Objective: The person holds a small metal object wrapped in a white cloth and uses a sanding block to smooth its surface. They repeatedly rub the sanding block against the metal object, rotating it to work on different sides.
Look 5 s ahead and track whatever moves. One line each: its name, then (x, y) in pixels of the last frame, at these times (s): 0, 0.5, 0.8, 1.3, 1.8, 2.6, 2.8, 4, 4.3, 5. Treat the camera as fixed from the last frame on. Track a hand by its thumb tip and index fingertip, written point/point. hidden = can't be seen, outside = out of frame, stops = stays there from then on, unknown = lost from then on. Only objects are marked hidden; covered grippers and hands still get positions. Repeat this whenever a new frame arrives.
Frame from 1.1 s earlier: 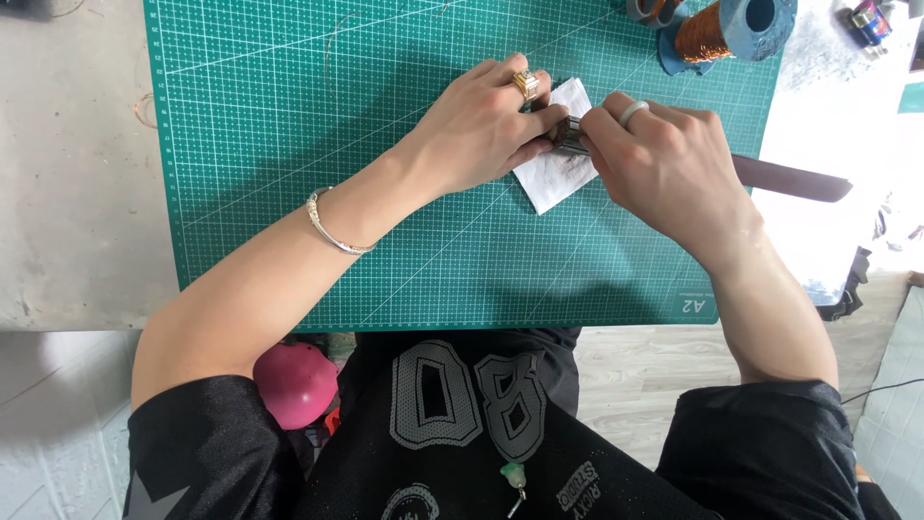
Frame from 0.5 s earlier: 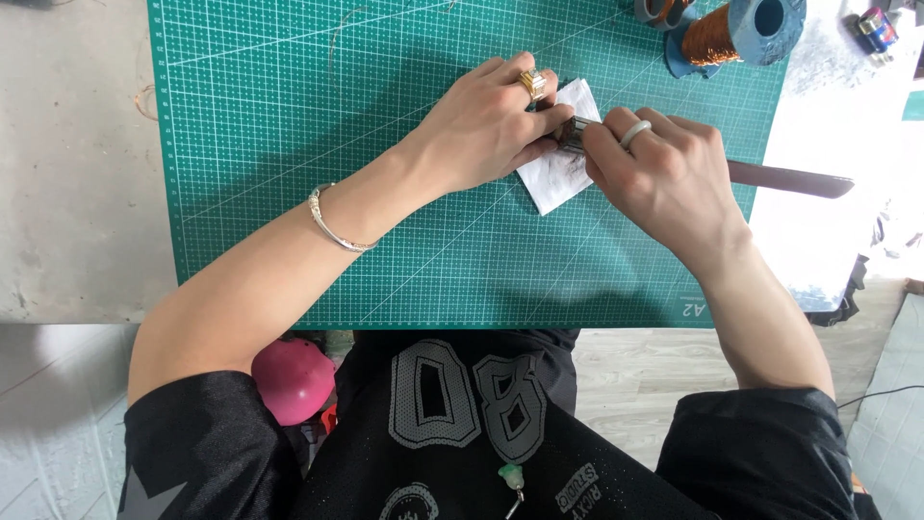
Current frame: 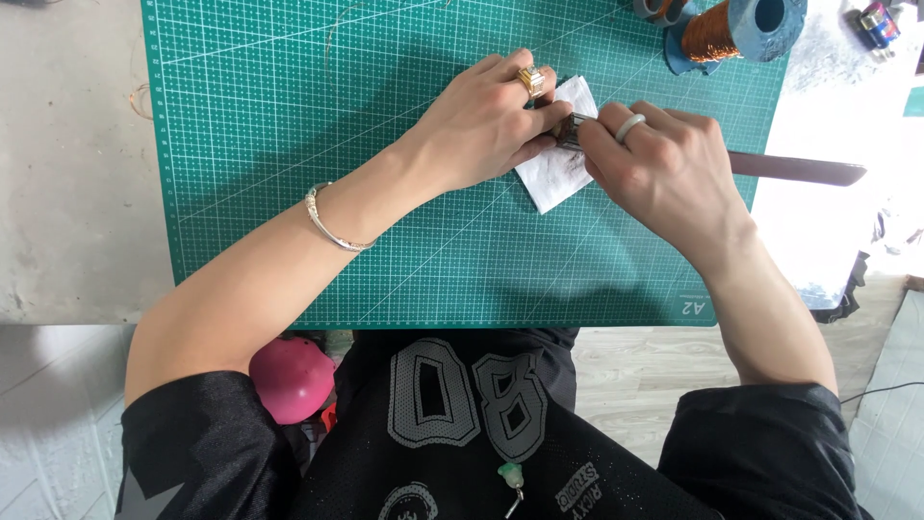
long brown sanding strip: (742, 163) (747, 161) (752, 161) (744, 162) (710, 161) (688, 154) (675, 148) (767, 178) (770, 177) (762, 181)
left hand: (561, 139)/(559, 111) (557, 141)/(559, 115) (553, 137)/(558, 116) (556, 141)/(561, 111) (555, 137)/(560, 111) (609, 131)/(602, 130) (610, 139)/(591, 141) (567, 141)/(581, 112) (565, 140)/(579, 116) (570, 134)/(577, 116)
right hand: (611, 112)/(620, 163) (606, 116)/(624, 153) (602, 120)/(624, 151) (593, 118)/(618, 151) (616, 127)/(624, 132) (633, 131)/(631, 129) (619, 150)/(621, 143) (606, 115)/(634, 141) (604, 118)/(633, 143) (606, 110)/(632, 150)

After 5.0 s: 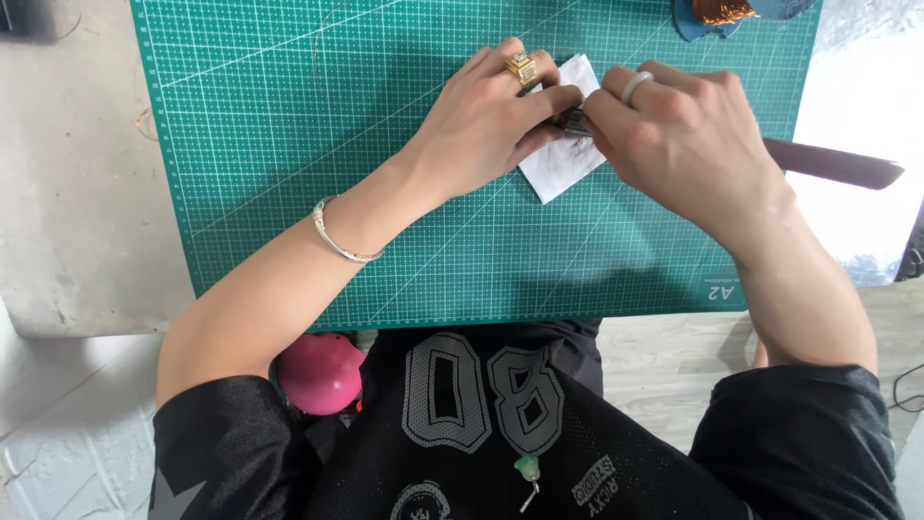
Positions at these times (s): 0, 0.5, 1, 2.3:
long brown sanding strip: (780, 155) (782, 158) (778, 155) (801, 143)

